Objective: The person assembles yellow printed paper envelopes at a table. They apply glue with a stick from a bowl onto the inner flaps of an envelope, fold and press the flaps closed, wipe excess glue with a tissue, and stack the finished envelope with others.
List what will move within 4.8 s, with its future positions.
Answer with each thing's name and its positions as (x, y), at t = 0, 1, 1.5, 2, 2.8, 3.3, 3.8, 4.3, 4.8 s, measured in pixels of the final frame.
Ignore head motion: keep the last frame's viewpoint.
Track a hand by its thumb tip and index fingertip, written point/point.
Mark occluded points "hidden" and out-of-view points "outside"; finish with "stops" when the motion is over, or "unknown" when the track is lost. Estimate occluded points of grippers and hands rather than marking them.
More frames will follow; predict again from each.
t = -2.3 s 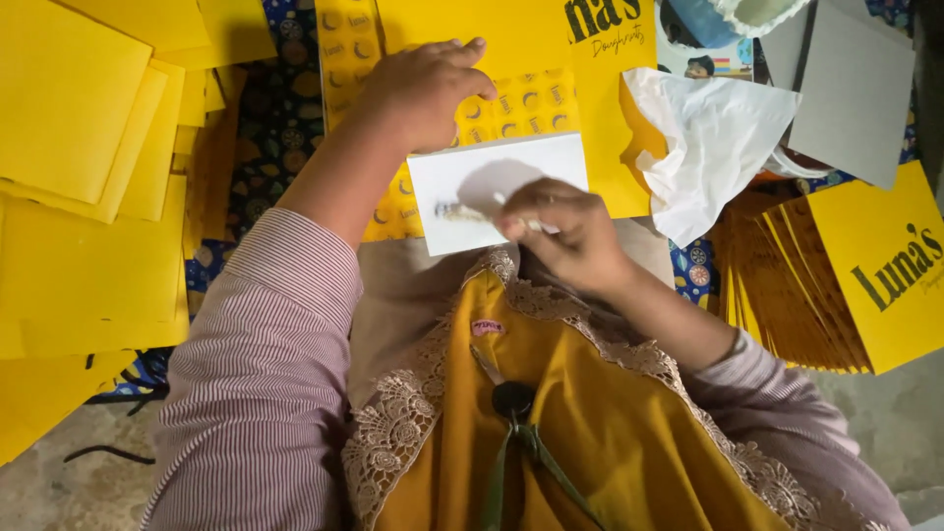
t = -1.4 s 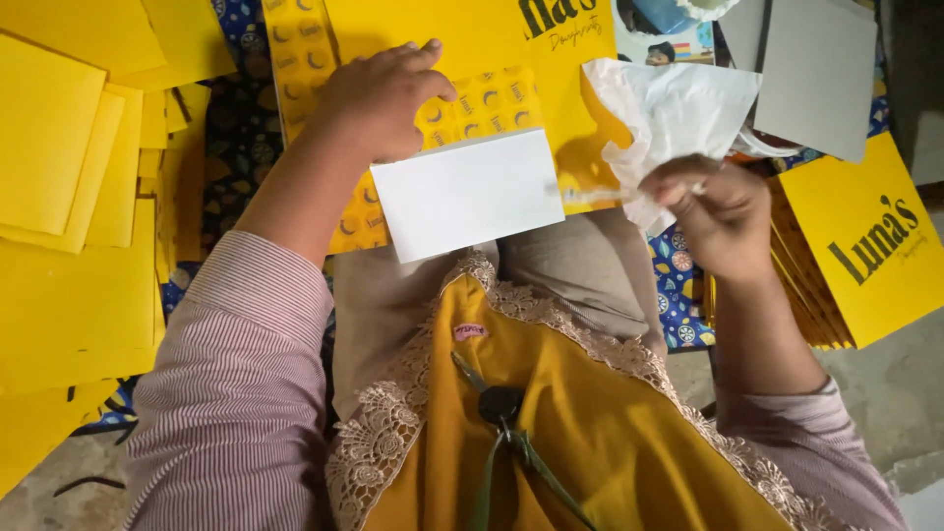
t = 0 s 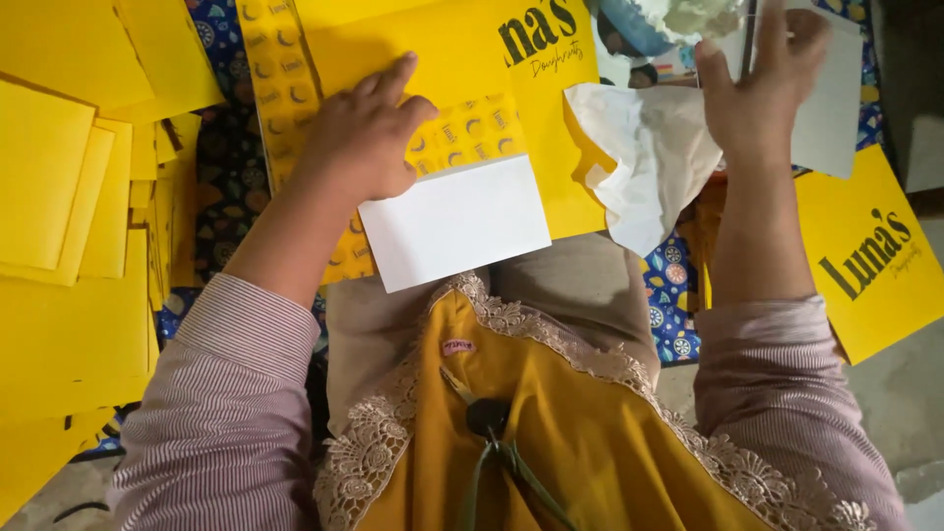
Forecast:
yellow paper envelope: (428, 140) (406, 71) (411, 75) (428, 74) (418, 64) (418, 73) (407, 73) (418, 87) (426, 81)
large white tissue: (642, 155) (642, 155) (642, 155) (658, 148) (665, 165) (665, 165) (665, 165) (665, 165) (706, 149)
left hand: (392, 164)/(422, 106) (410, 105)/(430, 73) (423, 112)/(414, 30) (409, 159)/(418, 30) (403, 187)/(425, 25) (409, 193)/(434, 37) (398, 174)/(407, 95) (404, 200)/(405, 158) (401, 192)/(405, 161)
right hand: (716, 48)/outside (480, 241)/(463, 201) (455, 241)/(444, 183) (614, 184)/(642, 135) (463, 215)/(482, 117) (451, 246)/(480, 140) (456, 224)/(467, 127) (483, 207)/(481, 121) (609, 192)/(635, 140)

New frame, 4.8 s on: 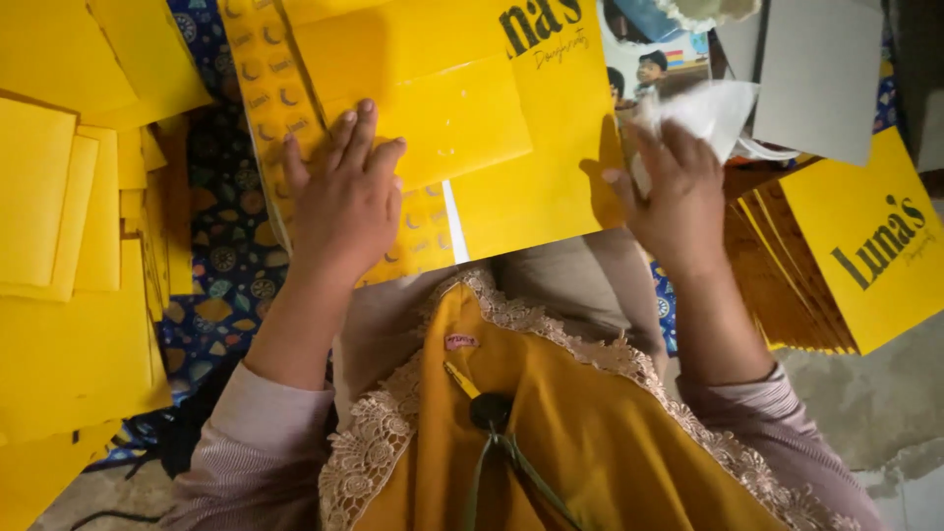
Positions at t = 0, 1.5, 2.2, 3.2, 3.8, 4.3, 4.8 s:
yellow paper envelope: (413, 66) (403, 48) (389, 46) (394, 48) stops
large white tissue: (701, 125) (747, 117) (615, 79) (585, 110) (629, 101) (616, 119) (604, 119)
small white tissue wad: hidden hidden (450, 56) (436, 71) (471, 71) (459, 96) (445, 102)
left hand: (391, 182)/(395, 150) (398, 180)/(383, 140) (393, 179)/(389, 138) stops
right hand: (604, 176)/(629, 121) (695, 122)/(708, 104) (471, 71)/(465, 55) (456, 78)/(443, 66) (490, 77)/(484, 65) (472, 117)/(470, 113) (465, 105)/(474, 111)

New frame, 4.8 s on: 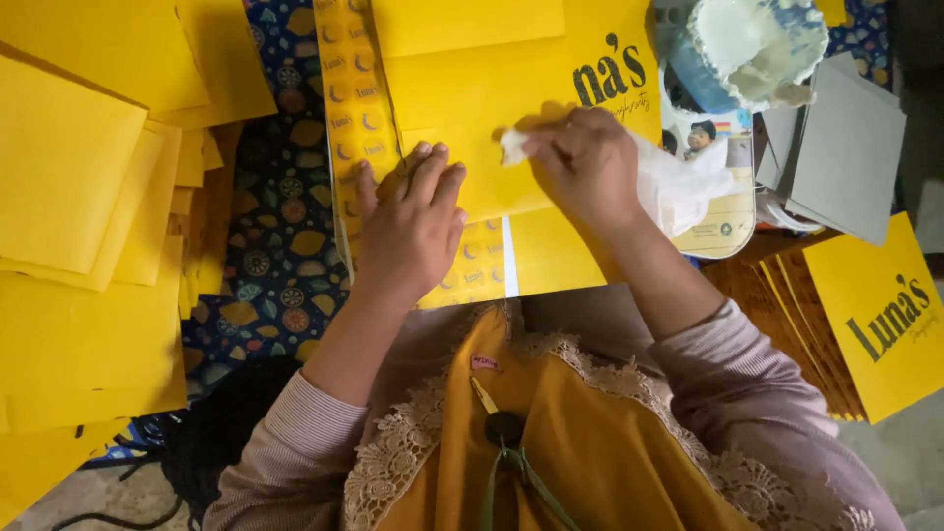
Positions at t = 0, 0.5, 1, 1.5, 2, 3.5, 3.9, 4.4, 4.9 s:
large white tissue: (679, 183) (657, 167) (681, 172) (681, 148) (682, 144) (691, 247) (491, 243) (507, 220) (558, 130)
small white tissue wad: (513, 146) (487, 144) (514, 122) (513, 98) (506, 111) (804, 192) (568, 141) (729, 192) (729, 192)
left hand: (460, 208)/(457, 168) (458, 211)/(454, 151) (462, 212)/(444, 142) (459, 212)/(434, 140) (461, 214)/(415, 132) (431, 215)/(417, 133) (464, 210)/(417, 126) (463, 196)/(411, 123) (415, 188)/(405, 110)
right hand: (532, 151)/(538, 157) (498, 145)/(514, 141) (530, 130)/(537, 125) (533, 104)/(539, 102) (527, 116)/(529, 107) (765, 194)/(770, 179) (569, 150)/(540, 134) (684, 174)/(696, 172) (589, 176)/(566, 154)

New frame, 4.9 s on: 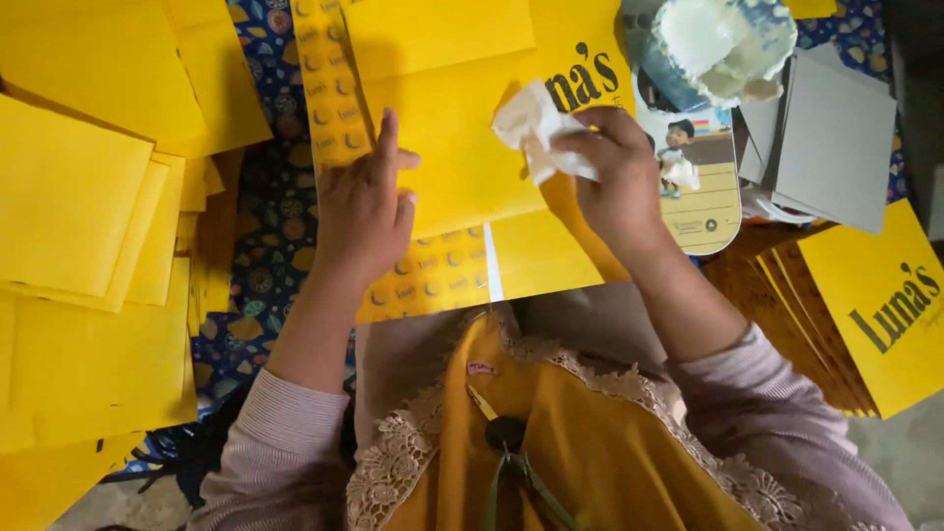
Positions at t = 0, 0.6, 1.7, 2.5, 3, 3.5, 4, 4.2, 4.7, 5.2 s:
yellow paper envelope: (450, 106) (471, 103) (471, 107) (489, 96) (505, 115) (458, 98) (462, 104) (472, 96) (471, 94) (446, 111)
large white tissue: (540, 130) (448, 195) (609, 121) (630, 92) (629, 93) (618, 19) (536, 128) (621, 75) (605, 42) (524, 41)
left hand: (406, 191)/(392, 117) (380, 195)/(369, 108) (422, 222)/(410, 135) (436, 231)/(385, 141) (443, 231)/(417, 162) (419, 213)/(390, 141) (419, 212)/(374, 138) (428, 215)/(378, 139) (418, 219)/(397, 141) (445, 190)/(420, 140)
right hand: (573, 172)/(549, 152) (446, 291)/(444, 202) (611, 146)/(628, 142) (633, 121)/(643, 104) (626, 126)/(635, 107) (603, 88)/(627, 37) (550, 163)/(536, 148) (608, 111)/(620, 107) (580, 94)/(605, 45) (439, 133)/(500, 43)

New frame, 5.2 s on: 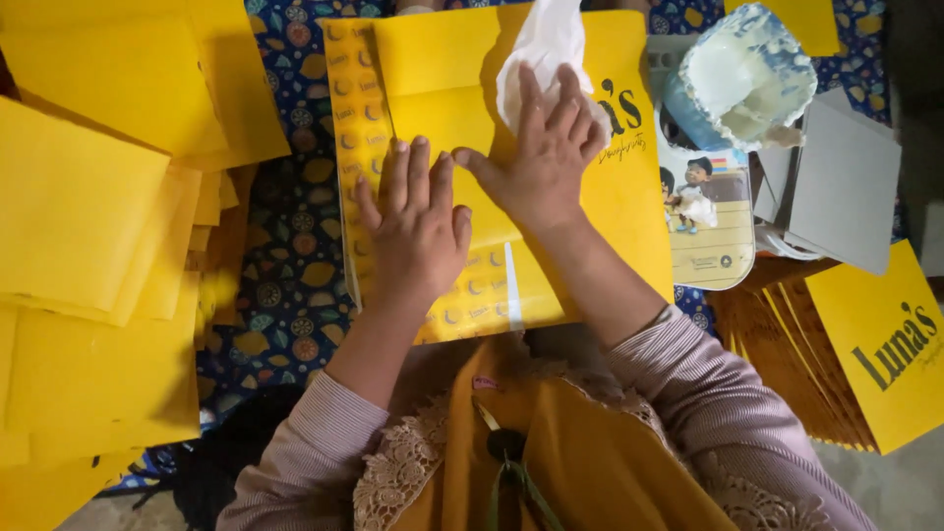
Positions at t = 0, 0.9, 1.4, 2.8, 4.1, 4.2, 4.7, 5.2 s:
yellow paper envelope: (469, 130) (495, 129) (504, 134) (340, 179) (227, 320) (227, 320) (244, 298) (92, 369)
large white tissue: (549, 66) (635, 69) (630, 79) (582, 138) (535, 175) (541, 182) (480, 187) (498, 194)
left hand: (465, 206)/(443, 157) (469, 208)/(438, 155) (479, 210)/(432, 149) (386, 215)/(339, 167) (488, 203)/(484, 132) (498, 214)/(479, 127) (257, 315)/(222, 341) (94, 424)/(59, 440)
right hand: (460, 150)/(525, 67) (554, 138)/(613, 80) (566, 131)/(614, 85) (603, 167)/(605, 147) (558, 221)/(575, 179) (550, 234)/(567, 188) (540, 227)/(554, 196) (561, 231)/(570, 205)

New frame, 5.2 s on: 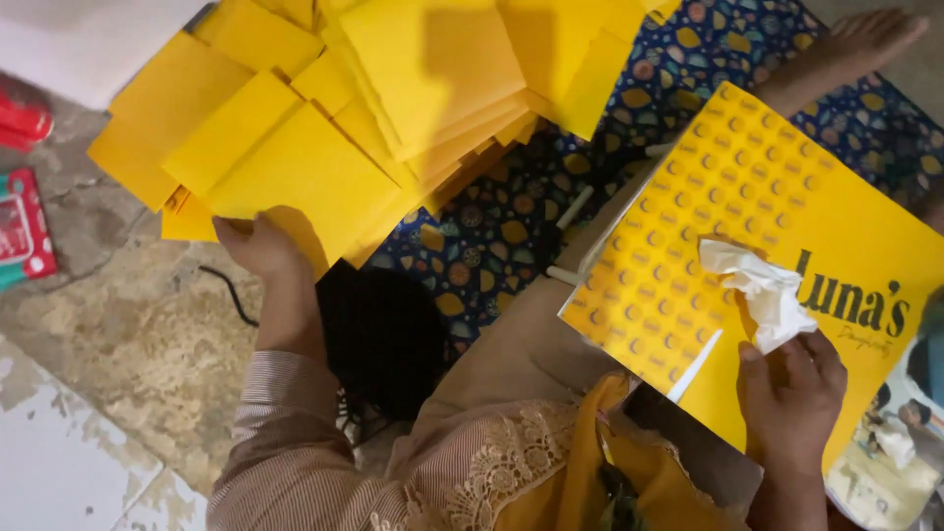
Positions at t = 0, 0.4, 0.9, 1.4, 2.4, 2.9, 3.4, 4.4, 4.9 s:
yellow paper envelope: (283, 174) (318, 161) stops
large white tissue: (763, 291) (769, 271) (916, 390) (916, 390) (916, 390) (916, 390) (675, 235) (666, 117) (626, 163)
bunch of yellow printed envelopes: outside outside outside outside outside outside outside (801, 251) (791, 243)
left hand: (251, 214)/(221, 206) (301, 196)/(235, 205) (777, 423)/(853, 396) (789, 508)/(847, 518) outside (786, 527)/(828, 523) (653, 263)/(684, 243) (683, 63)/(674, 69) (760, 129)/(690, 137)
right hand: (750, 355)/(775, 339) (785, 350)/(824, 328) outside outside outside outside outside (844, 412)/(826, 397) (863, 332)/(840, 333)

